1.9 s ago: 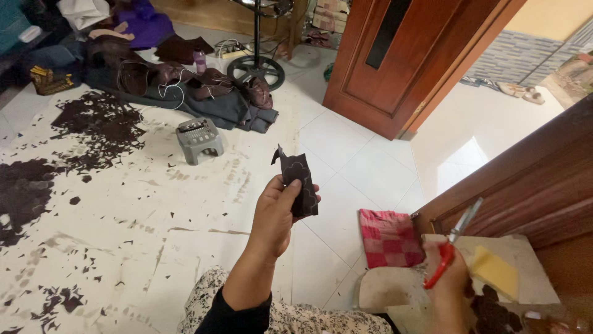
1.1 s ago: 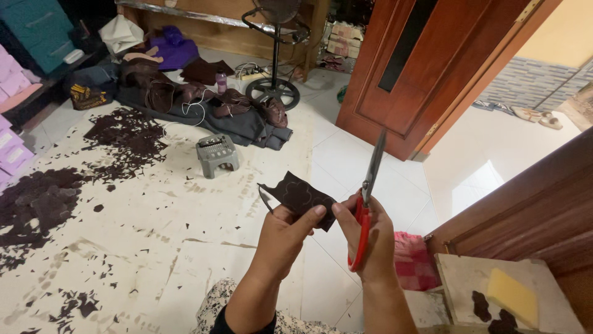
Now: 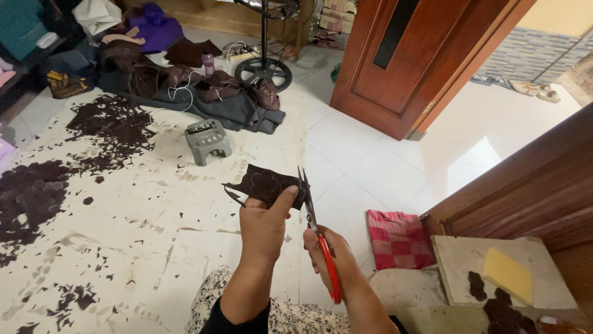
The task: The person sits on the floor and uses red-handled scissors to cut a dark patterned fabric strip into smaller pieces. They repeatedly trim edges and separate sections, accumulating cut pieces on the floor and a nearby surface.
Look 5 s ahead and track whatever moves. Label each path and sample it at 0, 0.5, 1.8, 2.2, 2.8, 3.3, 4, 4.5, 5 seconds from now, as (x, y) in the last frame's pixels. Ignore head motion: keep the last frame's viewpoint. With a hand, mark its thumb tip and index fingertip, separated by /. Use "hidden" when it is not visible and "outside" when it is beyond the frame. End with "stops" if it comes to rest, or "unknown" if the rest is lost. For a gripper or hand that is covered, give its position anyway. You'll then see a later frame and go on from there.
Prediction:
dark patterned fabric strip: (271, 186) (271, 179) (284, 182) (291, 187) (283, 177) (279, 174) (303, 168) (307, 169) (308, 172)
left hand: (292, 189)/(292, 189) (290, 188)/(288, 183) (303, 197)/(300, 187) (309, 192)/(306, 189) (297, 189)/(298, 187) (296, 194)/(292, 184) (294, 190)/(295, 190) stops
right hand: (307, 229)/(307, 250) (307, 231)/(317, 254) (317, 231)/(319, 251) (319, 226)/(317, 246) (310, 230)/(314, 251) (315, 225)/(317, 246) (308, 233)/(308, 255) (311, 230)/(314, 256) (313, 231)/(314, 253)

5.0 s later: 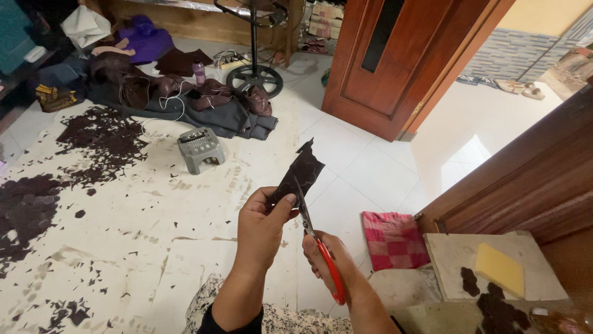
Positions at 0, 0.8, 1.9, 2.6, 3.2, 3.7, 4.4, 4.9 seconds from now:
dark patterned fabric strip: (299, 175) (295, 176) (297, 175) (296, 176) (303, 179) (305, 184) (302, 196) (306, 202)

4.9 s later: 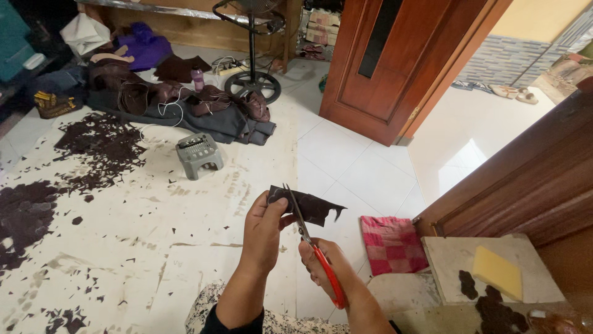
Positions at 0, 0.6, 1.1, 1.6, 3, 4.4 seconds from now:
dark patterned fabric strip: (305, 206) (312, 195) (309, 195) (310, 199) (308, 201) (303, 207)

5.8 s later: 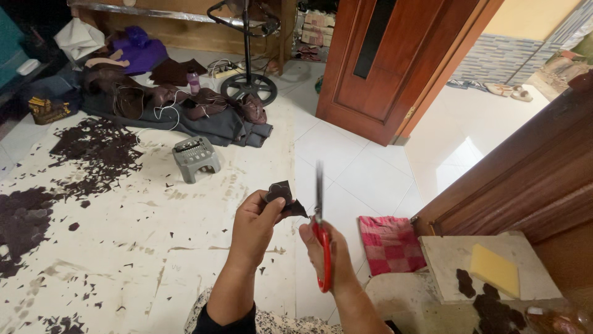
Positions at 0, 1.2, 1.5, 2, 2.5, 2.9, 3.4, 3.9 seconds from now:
red-handled scissors: (319, 224) (344, 200) (333, 205) (305, 235) (293, 244) (295, 242) (300, 244) (304, 243)
dark patterned fabric strip: (292, 210) (273, 209) (272, 210) (256, 212) (246, 213) (252, 212) (256, 216) (259, 217)
small flower-shaped dark fabric piece: (279, 193) (305, 200) (298, 209) (275, 200) (267, 199) (272, 195) (275, 198) (279, 201)
left hand: (279, 199)/(283, 200) (277, 209)/(272, 194) (281, 210)/(283, 210) (272, 205)/(269, 207) (264, 202)/(258, 210) (271, 200)/(268, 208) (274, 202)/(272, 210) (279, 205)/(276, 211)
right hand: (302, 226)/(309, 242) (312, 202)/(324, 208) (303, 210)/(315, 214) (284, 241)/(294, 244) (277, 250)/(284, 255) (281, 245)/(287, 256) (287, 243)/(289, 258) (294, 240)/(296, 258)

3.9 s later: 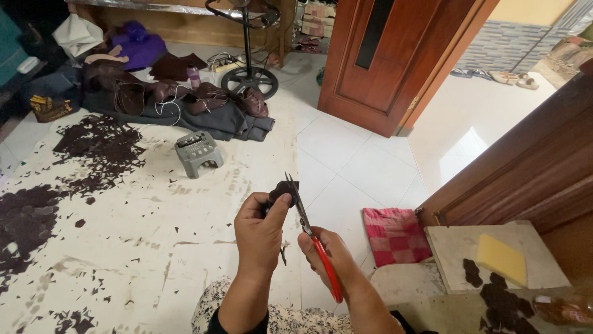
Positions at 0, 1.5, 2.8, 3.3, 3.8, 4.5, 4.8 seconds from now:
dark patterned fabric strip: (264, 210) (276, 256) (273, 252) (274, 256) (284, 251) stops
right hand: (300, 232)/(302, 250) (303, 232)/(302, 254) (303, 229)/(311, 253) (303, 236)/(312, 257) (303, 229)/(298, 256) (303, 229)/(302, 252) (301, 229)/(302, 251)

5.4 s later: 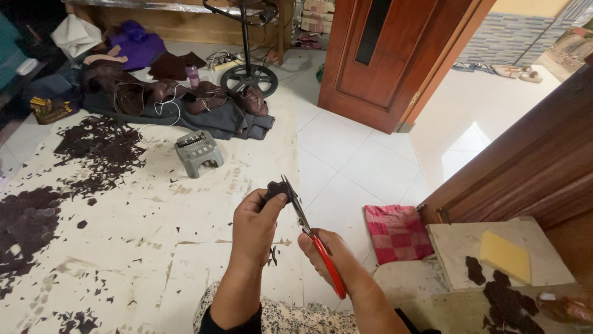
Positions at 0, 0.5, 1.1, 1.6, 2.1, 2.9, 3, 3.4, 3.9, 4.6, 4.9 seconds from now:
red-handled scissors: (309, 234) (309, 232) (311, 232) (311, 230) (310, 233) (314, 239) (315, 242) (316, 243) (316, 244) (317, 246) (320, 247)
dark patterned fabric strip: (272, 254) (272, 256) (271, 256) (271, 257) (270, 253) (270, 208) (265, 208) stops
small flower-shaped dark fabric piece: (279, 192) (283, 193) (285, 194) (284, 194) (280, 190) (296, 201) (294, 201) (291, 200) stops
right hand: (300, 235)/(311, 256) (301, 232)/(308, 254) (304, 231)/(310, 255) (305, 228)/(310, 252) (303, 230)/(310, 255) (298, 251)/(307, 261) (301, 256)/(310, 265) (304, 253)/(314, 268) (303, 249)/(313, 266) (306, 249)/(321, 270) (307, 251)/(327, 271)

